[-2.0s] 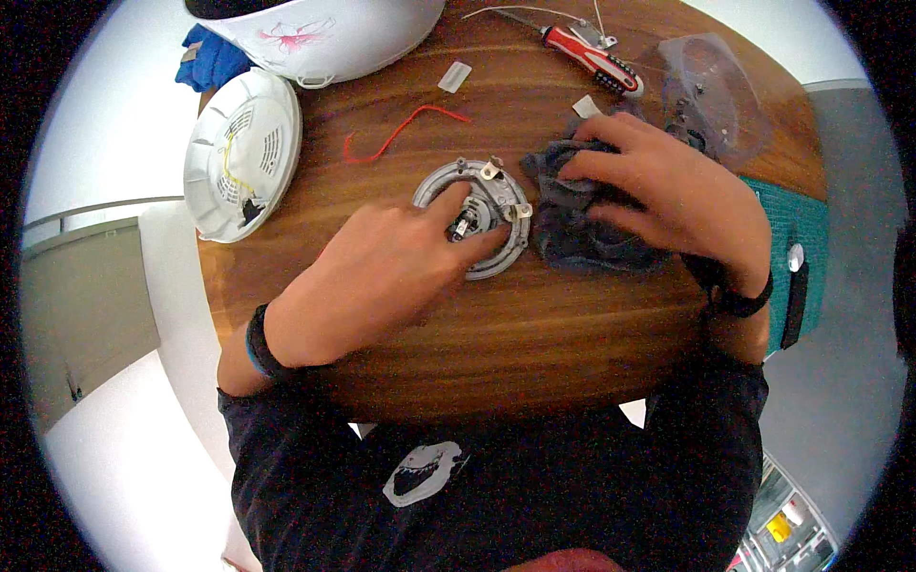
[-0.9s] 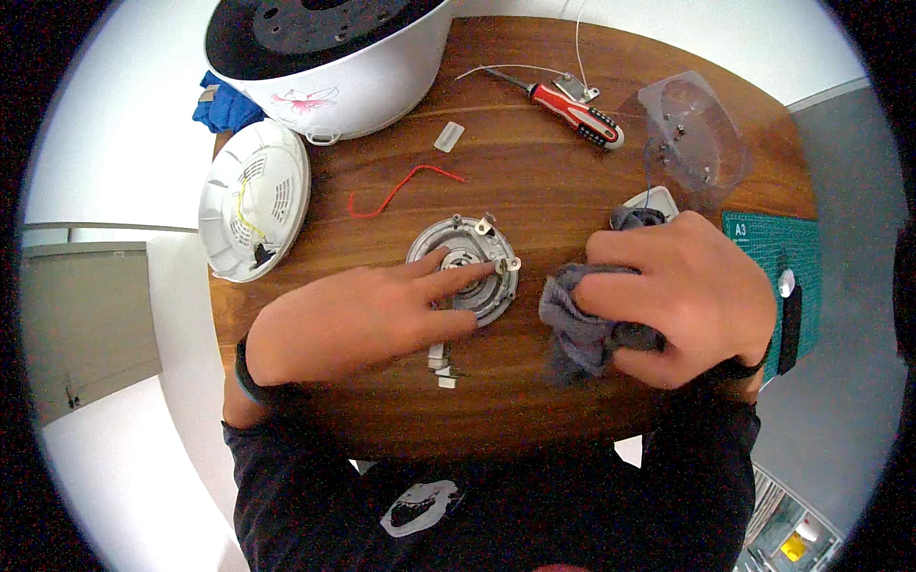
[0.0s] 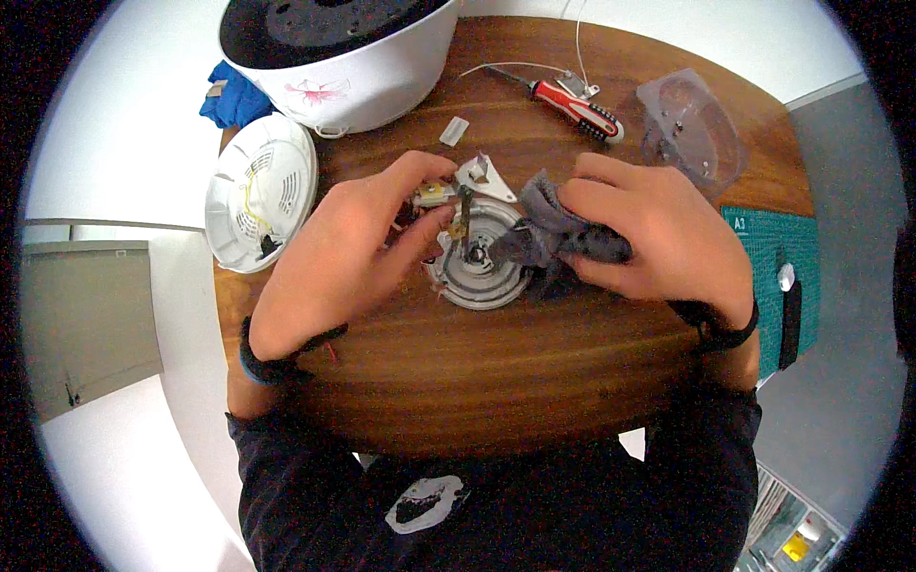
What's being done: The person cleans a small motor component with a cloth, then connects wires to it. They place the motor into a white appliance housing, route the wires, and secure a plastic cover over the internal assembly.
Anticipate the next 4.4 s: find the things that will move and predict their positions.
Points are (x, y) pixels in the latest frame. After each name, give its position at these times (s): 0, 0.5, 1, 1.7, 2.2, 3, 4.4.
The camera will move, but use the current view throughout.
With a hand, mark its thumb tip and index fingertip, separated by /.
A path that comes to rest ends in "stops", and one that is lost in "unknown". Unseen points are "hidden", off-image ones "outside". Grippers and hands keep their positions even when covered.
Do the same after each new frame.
round metal heating plate with switch lever: (479, 255) (467, 267) (460, 283) (467, 280) (462, 282) (461, 285) (469, 274)
dark grey cloth: (558, 240) (524, 250) (505, 269) (512, 252) (495, 260) (498, 269) (523, 218)
left hand: (440, 220)/(446, 175) (449, 225)/(451, 188) (463, 226)/(452, 204) (463, 232)/(461, 208) (452, 229)/(452, 205) (459, 243)/(468, 212) (458, 260)/(470, 197)
right hand: (584, 257)/(575, 207) (552, 267)/(524, 241) (530, 287)/(492, 252) (539, 257)/(522, 231) (520, 267)/(495, 234) (529, 280)/(500, 242) (539, 248)/(496, 223)

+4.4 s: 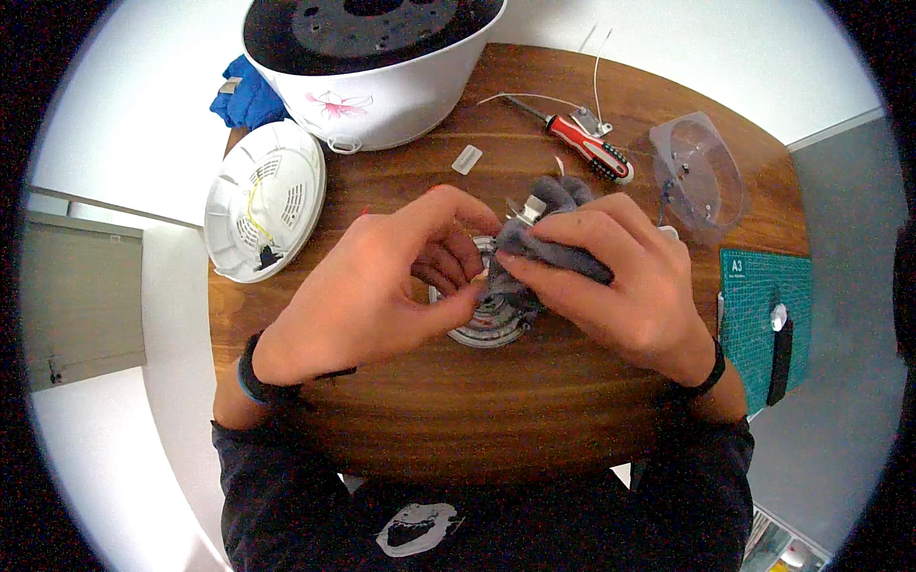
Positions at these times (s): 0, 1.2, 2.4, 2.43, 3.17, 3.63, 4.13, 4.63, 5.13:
round metal heating plate with switch lever: (484, 309) (489, 313) (481, 314) (481, 313) (491, 318) (496, 322) (501, 317) stops
dark grey cloth: (541, 257) (530, 268) (541, 256) (542, 257) (621, 309) stops
left hand: (473, 294)/(490, 231) (474, 305)/(512, 226) (429, 271)/(482, 261) (428, 271)/(480, 261) (442, 292)/(493, 286) (454, 313)/(496, 305) (448, 316)/(490, 315) (472, 328)/(505, 325) (471, 341)/(498, 333)
right hand: (554, 288)/(516, 261) (532, 287)/(532, 254) (547, 302)/(527, 284) (552, 309)/(534, 288) (550, 414)/(547, 398) (536, 405)/(519, 386) (526, 398)/(514, 377) stops

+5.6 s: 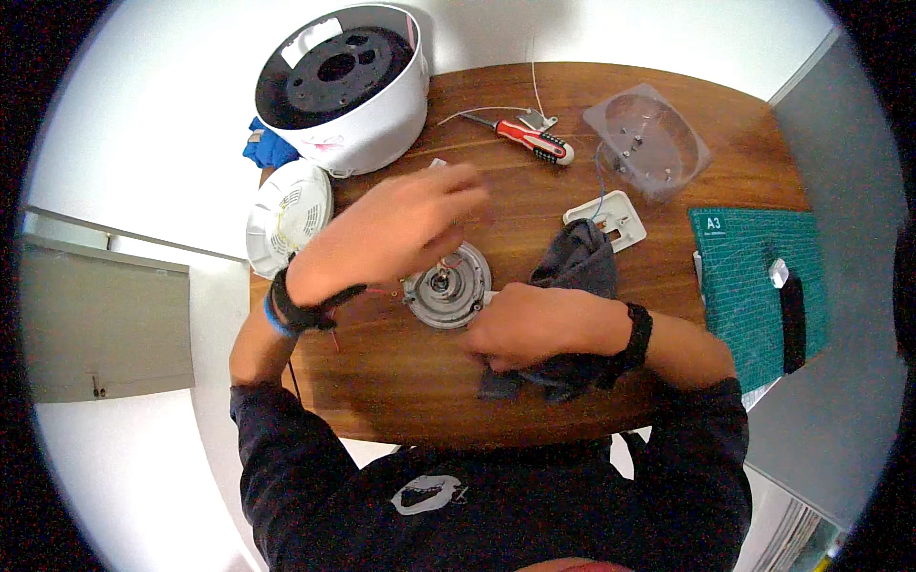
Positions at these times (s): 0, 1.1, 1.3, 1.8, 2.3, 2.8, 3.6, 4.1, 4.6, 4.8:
dark grey cloth: (575, 269) (575, 269) (575, 270) (530, 230) (488, 210) (480, 219) (508, 192) (493, 215) (523, 195) (521, 217)
small metal plate with two white wires: (534, 120) (478, 103) (453, 136) (405, 149) (408, 162) (421, 162) (416, 155) (424, 165) (434, 153) (426, 141)
left hand: (450, 236)/(483, 204) (466, 113)/(493, 77) (440, 154)/(481, 129) (417, 175)/(432, 130) (423, 204)/(425, 138) (440, 213)/(441, 139) (418, 193)/(439, 112) (434, 198)/(441, 125) (431, 194)/(431, 126) (431, 181)/(420, 107)
right hand: (496, 360)/(483, 349) (487, 360)/(471, 350) (491, 358)/(476, 346) (498, 197)/(478, 142) (451, 172)/(434, 149) (448, 195)/(427, 170) (475, 137)/(471, 115) (456, 182)/(445, 158) (484, 132)/(490, 109) (479, 166)/(482, 145)

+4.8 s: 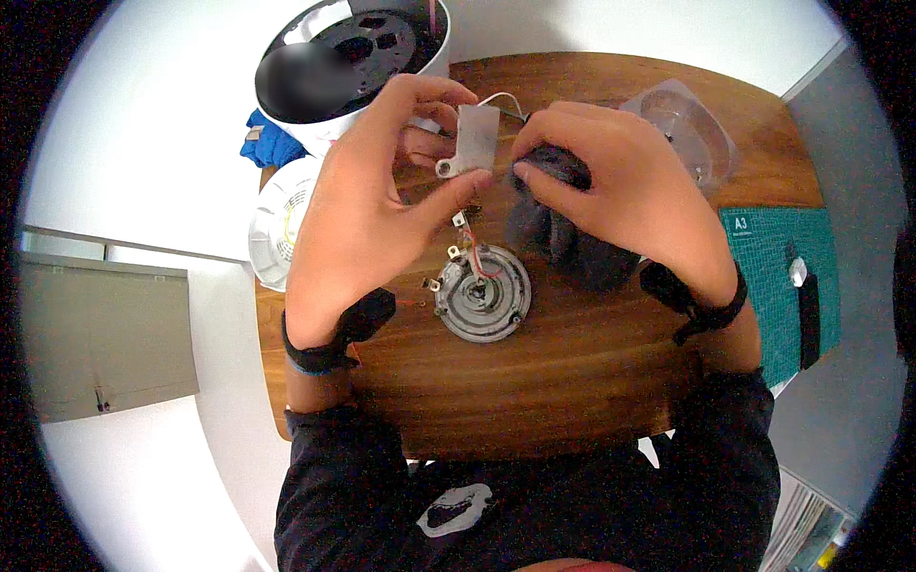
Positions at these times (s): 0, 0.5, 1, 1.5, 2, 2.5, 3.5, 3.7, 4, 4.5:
dark grey cloth: (565, 222) (560, 206) (556, 212) (554, 213) (554, 230) (550, 223) (551, 204) (549, 215) (550, 215) (543, 242)
small metal plate with two white wires: (475, 139) (498, 144) (487, 159) (483, 151) (460, 147) (469, 157) (472, 170) (474, 174) (464, 172) (455, 168)
left hand: (476, 184)/(465, 98) (494, 189)/(481, 101) (500, 208)/(502, 119) (489, 185)/(491, 124) (477, 180)/(472, 110) (483, 202)/(484, 129) (482, 217)/(472, 124) (478, 220)/(467, 129) (489, 213)/(465, 127) (468, 207)/(456, 141)
right hand: (531, 168)/(532, 144) (534, 144)/(516, 97) (526, 158)/(520, 115) (516, 161)/(523, 119) (522, 193)/(524, 154) (514, 168)/(516, 128) (518, 150)/(522, 118) (509, 164)/(510, 130) (518, 153)/(516, 123) (500, 194)/(490, 170)

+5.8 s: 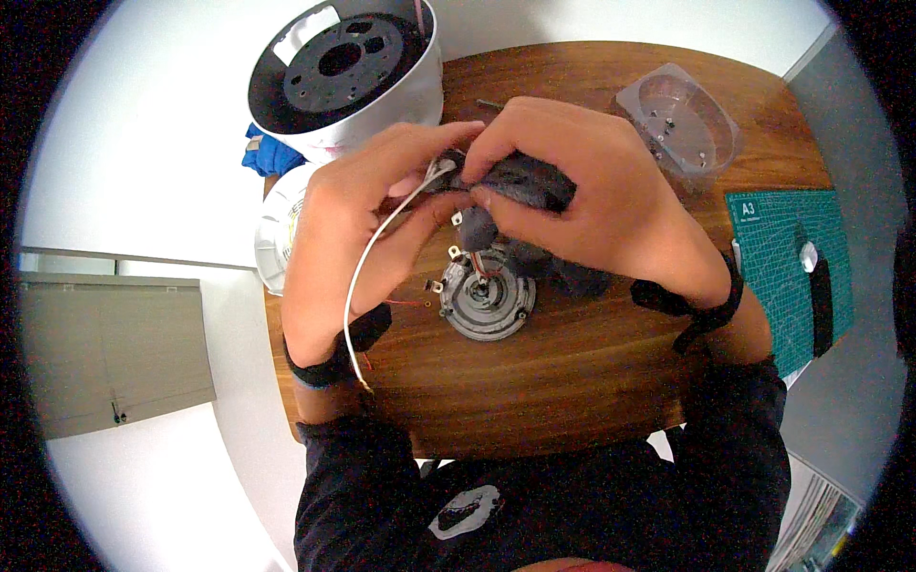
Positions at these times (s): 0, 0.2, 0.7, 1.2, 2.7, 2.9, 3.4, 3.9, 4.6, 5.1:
dark grey cloth: (532, 193) (529, 229) (541, 211) (536, 217) (539, 218) (549, 227) (564, 220) stops
small metal plate with two white wires: (447, 169) (441, 162) (440, 166) (436, 149) (459, 175) (457, 174) (459, 173) (457, 216) (471, 121) (548, 75)
left hand: (463, 208)/(471, 134) (446, 195)/(454, 126) (448, 200)/(451, 132) (443, 187)/(438, 124) (466, 200)/(445, 110) (461, 202)/(453, 143) (465, 196)/(459, 150) (470, 222)/(458, 189) (428, 159)/(410, 89) (395, 149)/(371, 102)
right hand: (490, 194)/(487, 166) (505, 177)/(503, 151) (512, 151)/(503, 124) (507, 170)/(496, 144) (510, 161)/(513, 143) (533, 183)/(552, 160) (512, 180)/(510, 110) (479, 245)/(463, 208) (526, 114)/(505, 96) (572, 113)/(551, 74)

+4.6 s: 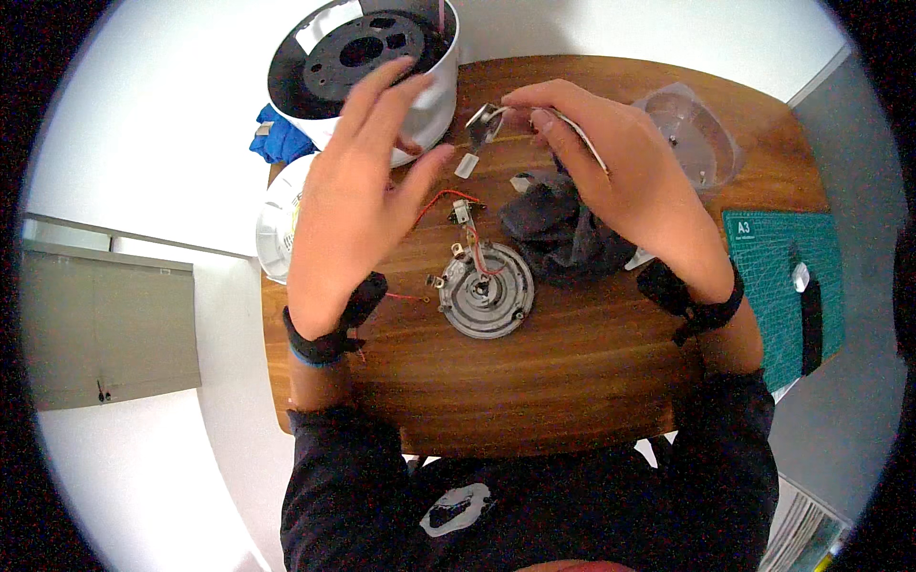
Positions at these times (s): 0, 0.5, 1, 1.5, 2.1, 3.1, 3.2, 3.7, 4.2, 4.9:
small metal plate with two white wires: (485, 123) (560, 85) (555, 96) (544, 95) stops
white rice cooker housing: (364, 71) (364, 71) (364, 71) (364, 71) (400, 70) (414, 88) (413, 90) (396, 95) (405, 96) (425, 99)
left hand: (442, 156)/(431, 87) (409, 144)/(389, 96) (357, 116)/(329, 77) (338, 95)/(277, 79) (366, 148)/(305, 91) (365, 169)/(317, 111) (360, 169)/(316, 112) (345, 164)/(306, 118) (352, 166)/(318, 113) (358, 171)/(334, 119)
right hand: (540, 120)/(520, 102) (580, 124)/(562, 84) (584, 138)/(551, 111) (495, 53)/(509, 16) (491, 87)/(487, 40) (503, 140)/(491, 89) (502, 143)/(487, 96) (484, 179)/(470, 157) (508, 191)/(510, 180) (509, 227)/(512, 215)

